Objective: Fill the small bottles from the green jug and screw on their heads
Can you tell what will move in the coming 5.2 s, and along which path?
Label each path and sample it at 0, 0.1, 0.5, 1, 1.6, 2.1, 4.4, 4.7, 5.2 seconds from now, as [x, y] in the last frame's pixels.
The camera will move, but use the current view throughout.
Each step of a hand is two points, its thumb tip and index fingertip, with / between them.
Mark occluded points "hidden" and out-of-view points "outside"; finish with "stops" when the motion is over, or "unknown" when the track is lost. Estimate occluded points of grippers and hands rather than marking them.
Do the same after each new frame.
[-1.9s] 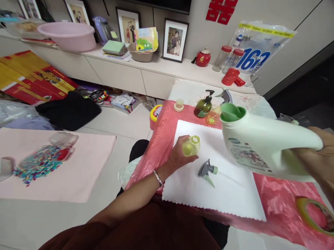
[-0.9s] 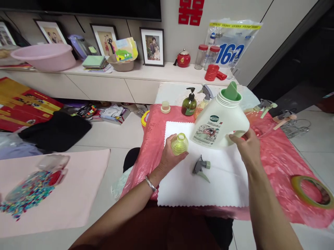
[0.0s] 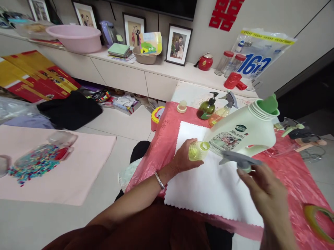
grey spray head with green trigger: [241, 162] [246, 159] [290, 138] [217, 136] [210, 142] [210, 143] [212, 142] stops

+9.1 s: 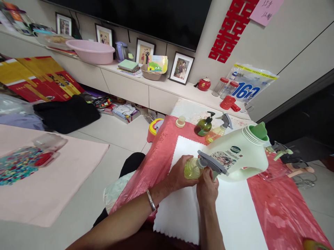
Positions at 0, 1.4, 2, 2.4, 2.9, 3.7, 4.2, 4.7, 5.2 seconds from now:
grey spray head with green trigger: [211, 164] [205, 162] [204, 158] stops
right hand: [204, 167]/[203, 161] [200, 168]/[201, 158] [199, 167]/[201, 157] [203, 168]/[200, 157] [200, 171]/[199, 157] [198, 167]/[200, 159] [201, 170]/[199, 158] [199, 169]/[199, 159] [191, 171]/[197, 159]

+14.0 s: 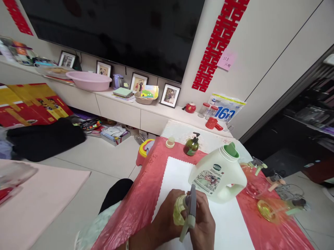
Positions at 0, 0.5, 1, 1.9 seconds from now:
small yellow-green bottle: [181, 210] [179, 211] [183, 212] [176, 197]
grey spray head with green trigger: [192, 206] [191, 207] [202, 205] [198, 210]
right hand: [185, 209]/[188, 196] [186, 210]/[187, 197] [194, 210]/[194, 195] [206, 214]/[202, 206]

